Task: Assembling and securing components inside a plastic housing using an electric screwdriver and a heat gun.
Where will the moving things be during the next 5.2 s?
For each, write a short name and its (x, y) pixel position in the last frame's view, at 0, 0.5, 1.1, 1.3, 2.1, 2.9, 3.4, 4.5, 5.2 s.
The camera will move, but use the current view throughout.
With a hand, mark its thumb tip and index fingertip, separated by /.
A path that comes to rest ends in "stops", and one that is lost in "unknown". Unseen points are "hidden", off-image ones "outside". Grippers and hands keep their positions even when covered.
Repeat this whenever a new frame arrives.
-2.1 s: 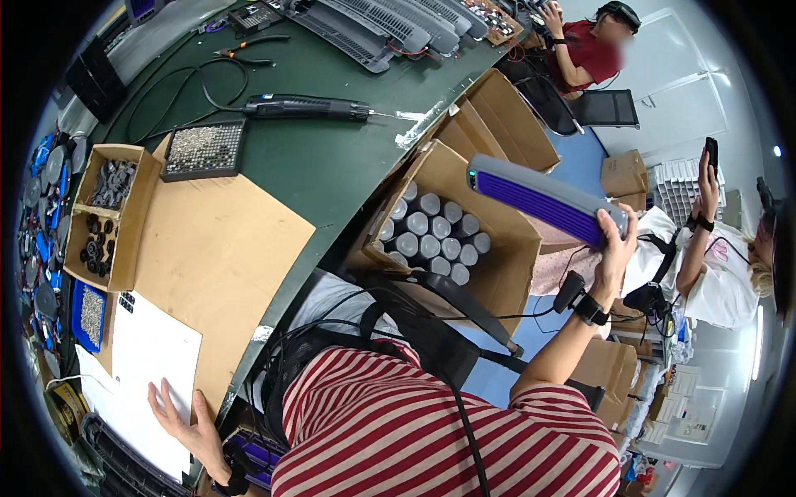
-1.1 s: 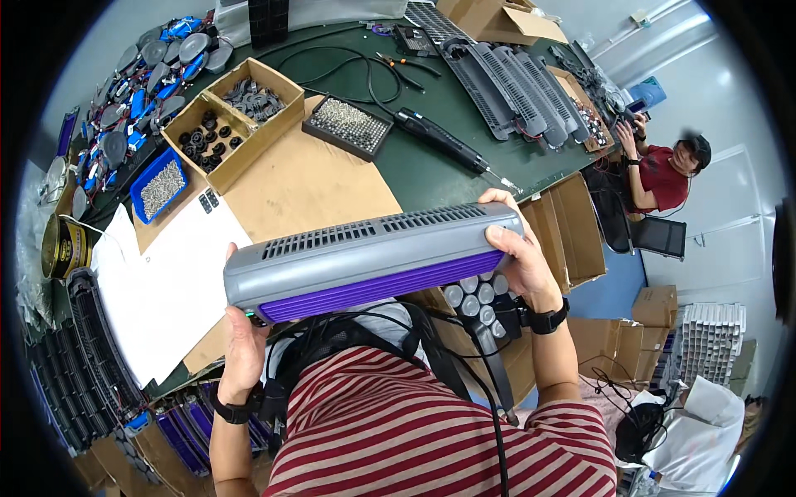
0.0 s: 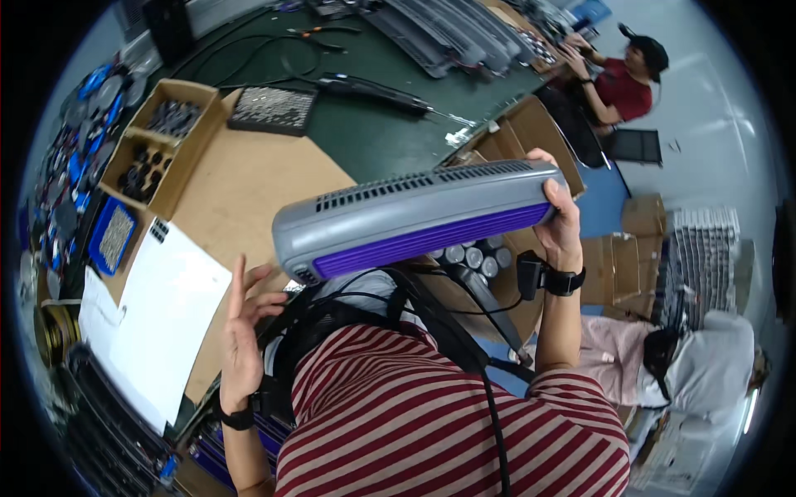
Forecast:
grey and purple tower fan: (417, 220) (568, 254) (488, 316) (479, 317) (494, 288) (504, 228) hidden hidden hidden
grey vented housing shell: (410, 37) (410, 37) (410, 37) (410, 37) (410, 37) (410, 37) (410, 37) outside (281, 239)
left hand: (232, 318)/(240, 256) (223, 300)/(227, 285) (190, 304)/(187, 300) (171, 316)/(165, 310) (176, 317)/(175, 315) (233, 321)/(231, 318) unknown
right hand: (553, 181)/(535, 157) (600, 251)/(613, 258) (495, 312)/(510, 303) (484, 314)/(498, 304) (495, 276)/(506, 293) (543, 167)/(550, 162) (445, 47)/(447, 28) (443, 25)/(438, 22) (262, 279)/(251, 264)

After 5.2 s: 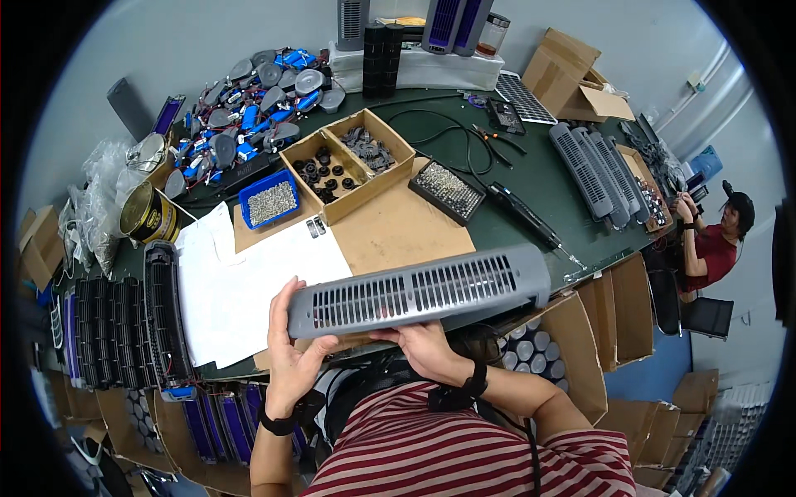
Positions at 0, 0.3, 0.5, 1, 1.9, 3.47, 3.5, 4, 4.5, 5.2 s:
grey vented housing shell: (419, 291) (387, 282) (374, 279) (373, 288) (374, 286) (362, 308) (362, 308) (359, 307) (364, 303) (365, 302)
black cylindrical fan impeller: (87, 332) (87, 332) (87, 332) (87, 332) (82, 335) (342, 304) (343, 304) (338, 302) (349, 300) (347, 296)
left hand: (340, 340)/(296, 280) (317, 306)/(308, 291) (299, 301)/(293, 290) (137, 348)/(124, 343) (84, 369)/(67, 368) (385, 318)/(389, 295) (386, 318)/(389, 295) (384, 316)/(393, 296) (378, 316)/(385, 297) (383, 313)/(391, 294)
right hand: (384, 312)/(379, 296) (372, 307)/(360, 309) (397, 312)/(392, 301) (443, 246)/(437, 236) (445, 245)/(444, 243) (431, 326)/(422, 277) (431, 326)/(422, 277) (428, 325)/(420, 274) (468, 312)/(471, 253) (456, 338)/(456, 258)

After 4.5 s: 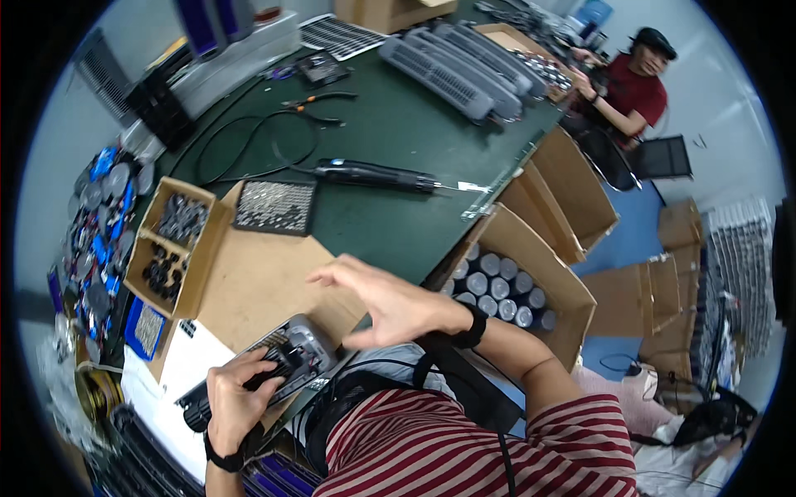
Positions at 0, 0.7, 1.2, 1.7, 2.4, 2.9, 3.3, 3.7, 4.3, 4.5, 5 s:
grey vented housing shell: (264, 370) (260, 372) (257, 372) (251, 376) (246, 378) stops
black cylindrical fan impeller: (243, 386) (233, 388) (225, 392) (221, 395) (215, 393) (217, 399) (218, 398) (216, 395) (217, 392) (218, 392) (224, 385)
left hand: (276, 383)/(269, 364) (278, 380)/(271, 360) (287, 373)/(285, 362) (284, 378)/(277, 361) (259, 392)/(249, 361) (260, 397)/(255, 363) (260, 392)/(255, 359) (260, 391)/(255, 361) (267, 386)/(263, 359) (183, 388)/(170, 383) (182, 389)/(181, 401)
right hand: (348, 341)/(313, 279) (357, 367)/(297, 299) (328, 369)/(293, 323) (325, 366)/(289, 329) (318, 369)/(284, 334) (319, 365)/(282, 335) (316, 366)/(283, 333) (318, 366)/(282, 332) (314, 370)/(282, 331) (316, 381)/(284, 328) (285, 315)/(282, 325)

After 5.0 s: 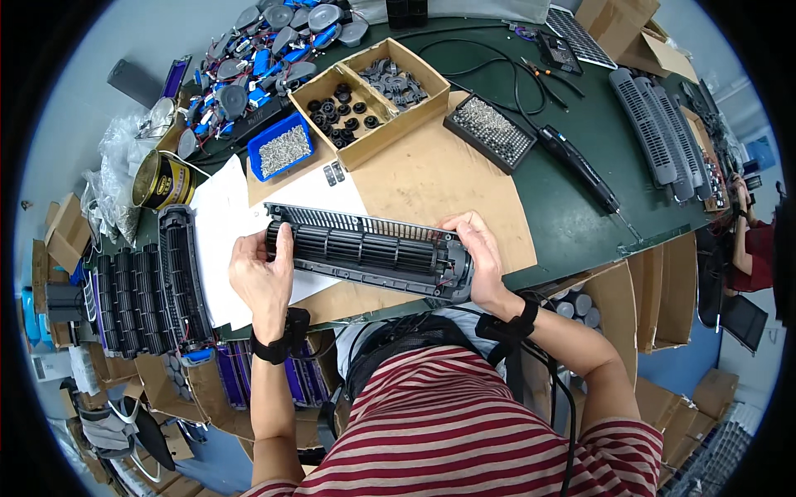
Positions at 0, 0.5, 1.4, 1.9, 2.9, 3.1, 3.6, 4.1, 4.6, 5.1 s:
grey vented housing shell: (368, 253) (373, 255) (385, 255) (395, 247) (381, 247) (382, 246) (387, 249) (389, 252) (393, 249) (401, 246)
black cylindrical fan impeller: (353, 248) (361, 244) (355, 251) (355, 251) (355, 245) (356, 245) (350, 249) (345, 251) (342, 253) (322, 257)
small black round bushing: hidden hidden hidden hidden (291, 240) (300, 239) (307, 249) (314, 253) (324, 250) hidden
left hand: (284, 228)/(268, 238) (295, 223)/(277, 237) (353, 290)/(332, 274) (375, 285)/(348, 268) (288, 245)/(288, 229) (300, 247)/(298, 233) (308, 262)/(301, 244) (315, 264)/(309, 249) (320, 246)/(321, 250) (370, 287)/(320, 211)
right hand: (457, 226)/(442, 233) (463, 232)/(448, 240) (422, 119)/(422, 118) (380, 113)/(378, 117) (399, 253)/(391, 222) (403, 256)/(395, 223) (405, 259)/(395, 224) (407, 259)/(398, 226) (410, 252)/(400, 222) (435, 84)/(423, 80)

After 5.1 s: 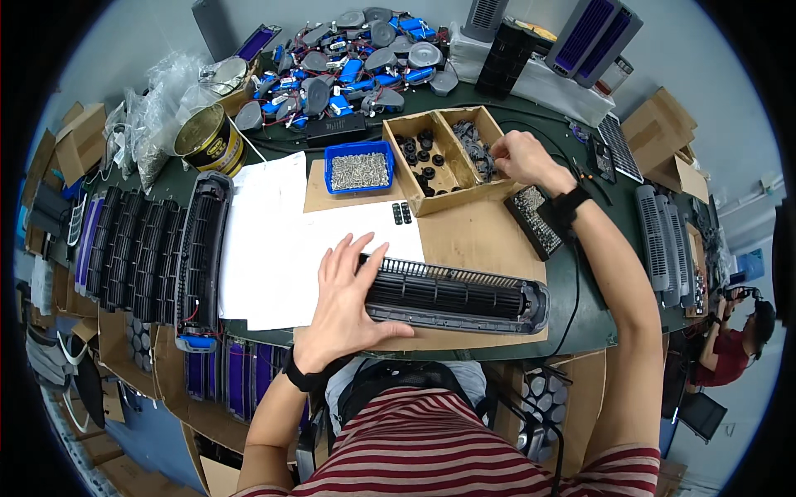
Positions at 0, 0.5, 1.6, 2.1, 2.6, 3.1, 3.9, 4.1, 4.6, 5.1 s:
grey vented housing shell: (448, 299) (448, 296) (431, 298) (429, 297) (427, 296) (431, 303) (431, 303) (431, 303) (431, 303) (430, 287)
small grey retaining bracket: hidden (490, 143) (353, 282) (357, 283) stops
small silver screw: hidden hidden hidden hidden hidden hidden hidden (329, 229) (366, 281) (363, 259)
small silver screw: hidden hidden hidden hidden hidden hidden hidden (374, 220) (374, 280) (374, 251)
left hand: (408, 328)/(387, 246) (406, 332)/(394, 256) (356, 290)/(354, 270) (361, 291)/(360, 276) (362, 277)/(352, 251) (315, 197)/(310, 184) (345, 176)/(345, 174) (322, 236)/(324, 229) (364, 286)/(367, 275) (357, 266)/(359, 257)
right hand: (502, 162)/(493, 154) (492, 154)/(484, 132) (438, 336)/(419, 259) (438, 330)/(422, 259) (437, 329)/(422, 258) (416, 248)/(414, 214) (376, 170)/(375, 171) (385, 221)/(383, 217) (386, 277)/(383, 272) (389, 250)/(384, 246)

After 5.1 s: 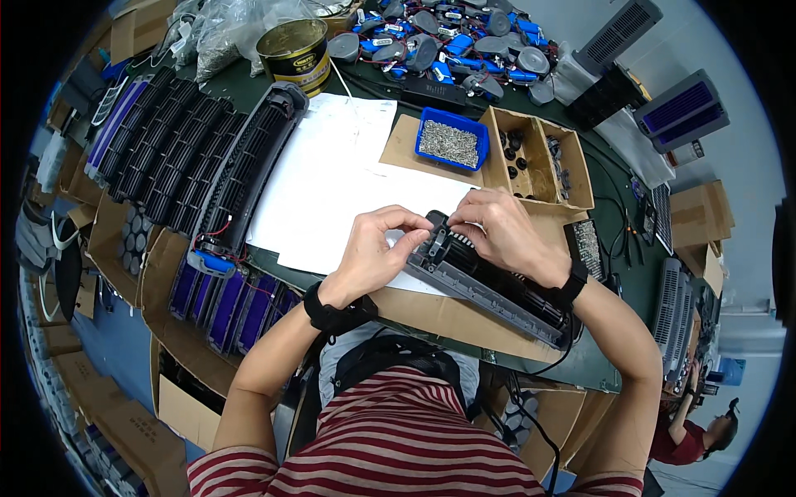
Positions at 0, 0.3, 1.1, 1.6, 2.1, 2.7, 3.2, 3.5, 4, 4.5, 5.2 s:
grey vented housing shell: (493, 281) (487, 281) (489, 285) (506, 290) (503, 291) (490, 284) (486, 280) (487, 282) (484, 287) (487, 284) (476, 282)
black corded electric screwdriver: hidden hidden hidden (612, 304) (641, 303) (553, 210) (532, 192) (535, 198) (519, 191) (534, 206) (530, 211)
small silver screw: (432, 230) (431, 247) (429, 255) hidden hidden hidden hidden hidden hidden hidden hidden
left hand: (423, 234)/(428, 226) (421, 245)/(426, 238) (421, 255)/(433, 250) (432, 249)/(436, 209) (429, 253)/(430, 214) (439, 258)/(432, 215) (439, 259)/(433, 216) (440, 262)/(433, 218) (442, 268)/(438, 225) stops
right hand: (460, 230)/(457, 224) (456, 232)/(445, 227) (486, 224)/(466, 194) (589, 312)/(608, 292) (639, 295)/(646, 287) (505, 188)/(544, 164) (483, 180)/(519, 158) (478, 188)/(515, 165) (443, 202)/(474, 172) (480, 198)/(513, 171) (468, 205)/(500, 179)

